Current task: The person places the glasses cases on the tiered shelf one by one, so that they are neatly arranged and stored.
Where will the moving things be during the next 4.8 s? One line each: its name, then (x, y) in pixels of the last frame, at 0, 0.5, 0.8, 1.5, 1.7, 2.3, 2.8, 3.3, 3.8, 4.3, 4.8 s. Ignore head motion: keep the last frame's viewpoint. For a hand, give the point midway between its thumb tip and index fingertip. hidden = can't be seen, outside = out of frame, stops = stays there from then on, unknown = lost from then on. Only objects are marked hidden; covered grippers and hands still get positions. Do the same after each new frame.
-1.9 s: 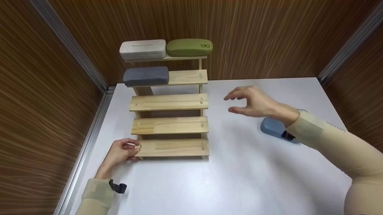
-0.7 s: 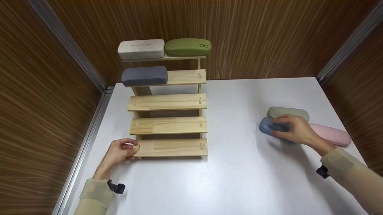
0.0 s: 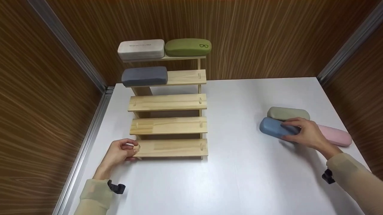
light blue glasses case: (280, 129) (280, 129) (280, 129) (280, 129) (278, 130) (273, 122) (266, 116) (258, 108) (250, 97) (239, 90) (225, 87)
right hand: (284, 129) (287, 131) (287, 131) (286, 131) (285, 131) (279, 124) (273, 118) (265, 110) (257, 99) (246, 91) (232, 88)

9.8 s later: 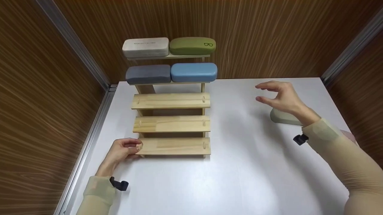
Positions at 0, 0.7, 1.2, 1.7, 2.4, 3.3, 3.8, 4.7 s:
pale gray-green glasses case: (290, 116) (290, 116) (290, 116) (290, 116) (290, 116) (285, 113) (280, 112) (265, 109)
right hand: (259, 92) (276, 101) (287, 110) (290, 115) (292, 115) (287, 111) (282, 111) (269, 110)

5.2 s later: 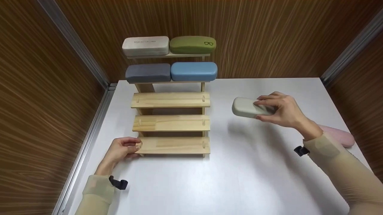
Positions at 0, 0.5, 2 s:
pale gray-green glasses case: (255, 108) (244, 108) (194, 102)
right hand: (259, 109) (249, 109) (198, 103)

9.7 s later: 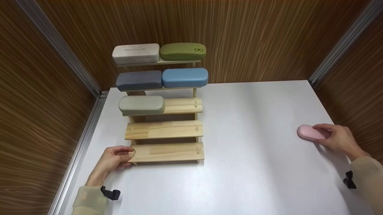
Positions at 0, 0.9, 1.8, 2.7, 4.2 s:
pink glasses case: (319, 135) (311, 130) (283, 122) (251, 118) (198, 106)
right hand: (317, 134) (308, 128) (282, 120) (251, 116) (199, 106)

